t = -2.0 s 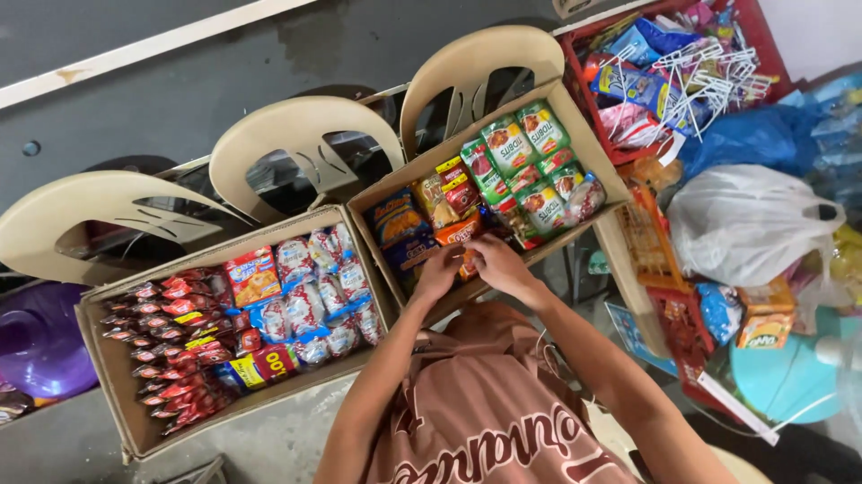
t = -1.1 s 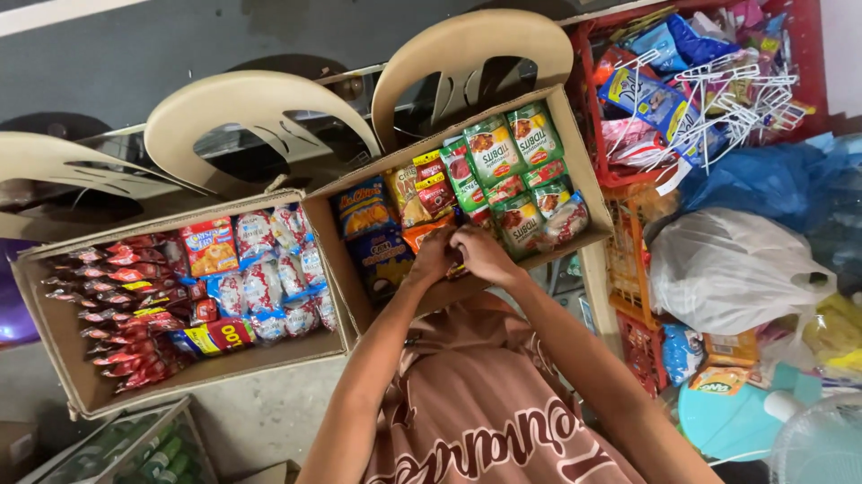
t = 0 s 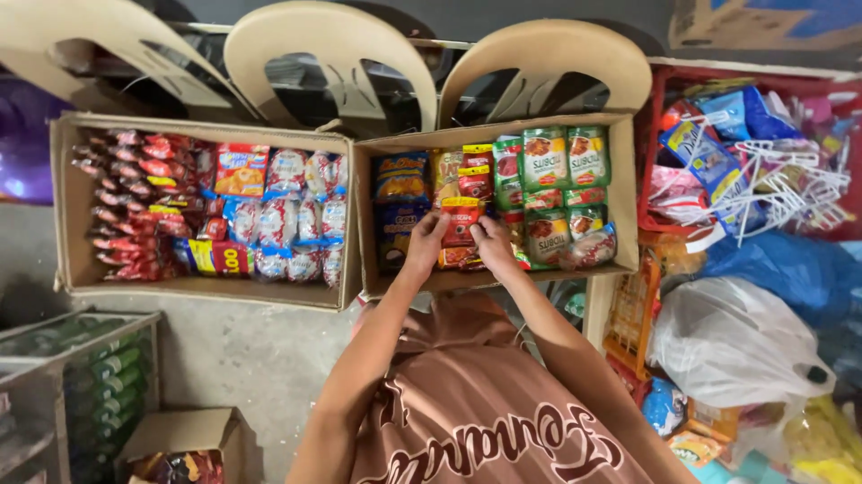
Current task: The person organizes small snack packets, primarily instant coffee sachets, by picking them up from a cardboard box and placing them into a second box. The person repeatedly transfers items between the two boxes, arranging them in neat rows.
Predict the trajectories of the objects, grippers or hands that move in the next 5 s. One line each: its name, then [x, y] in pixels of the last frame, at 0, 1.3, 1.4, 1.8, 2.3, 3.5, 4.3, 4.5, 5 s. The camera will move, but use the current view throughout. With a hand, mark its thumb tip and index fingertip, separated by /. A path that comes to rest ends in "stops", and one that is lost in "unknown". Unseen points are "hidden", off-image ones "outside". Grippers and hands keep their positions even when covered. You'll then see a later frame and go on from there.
red Nescafe coffee sachet with yellow top: [461, 221] [219, 327] [208, 330] [162, 325] [138, 291] [183, 233] [193, 236] [191, 239] [170, 224]
left hand: [447, 216]/[453, 214] [184, 344]/[184, 334] [170, 350]/[169, 341] [125, 346]/[122, 344] [103, 311]/[96, 312] [175, 245]/[177, 235] [189, 255]/[195, 248] [186, 254]/[193, 252] [147, 266]/[163, 260]
right hand: [470, 226]/[468, 226] [209, 345]/[219, 335] [200, 351]/[213, 340] [149, 333]/[154, 316] [134, 294]/[142, 285] [175, 237]/[182, 235] [186, 234]/[200, 225] [183, 241]/[198, 231] [147, 262]/[158, 255]

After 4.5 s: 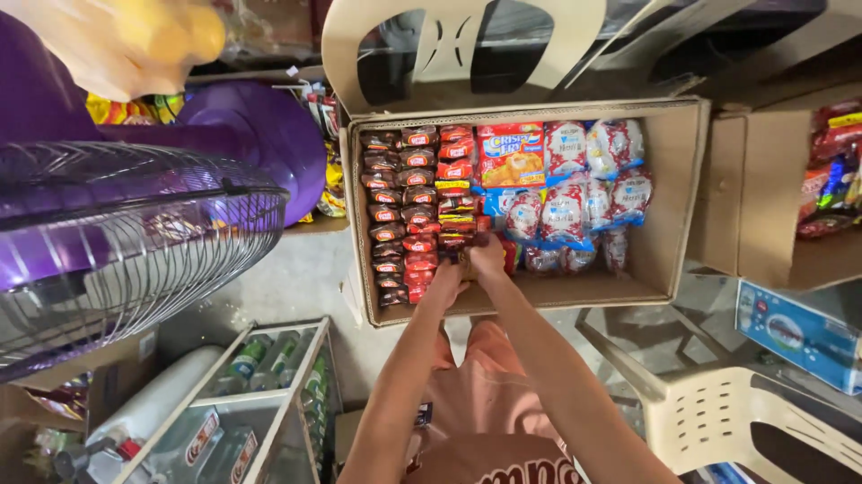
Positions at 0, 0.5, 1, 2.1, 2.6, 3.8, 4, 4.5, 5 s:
red Nescafe coffee sachet with yellow top: [457, 242] [426, 224] stops
red Nescafe coffee sachet with yellow top: [819, 95] [819, 95] [819, 95] [819, 95] [819, 95] [819, 95] [857, 83] [832, 94] outside
left hand: [465, 260]/[464, 256] [483, 284]/[488, 273] [570, 319]/[573, 302] [855, 360]/[848, 342] outside outside outside outside outside
right hand: [465, 246]/[473, 230] [499, 280]/[499, 269] [607, 337]/[600, 324] outside/[861, 385] outside outside outside outside outside

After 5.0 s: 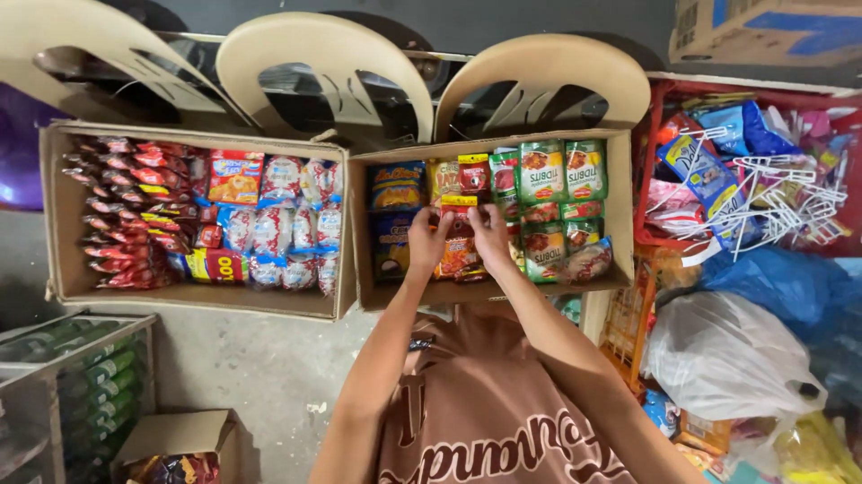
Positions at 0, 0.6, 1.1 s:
red Nescafe coffee sachet with yellow top: [458, 216] [429, 217] [439, 247]
left hand: [450, 213]/[439, 215] [379, 226]/[380, 237] [387, 263]/[387, 271]
right hand: [469, 209]/[475, 209] [427, 218]/[435, 215] [427, 261]/[425, 258]

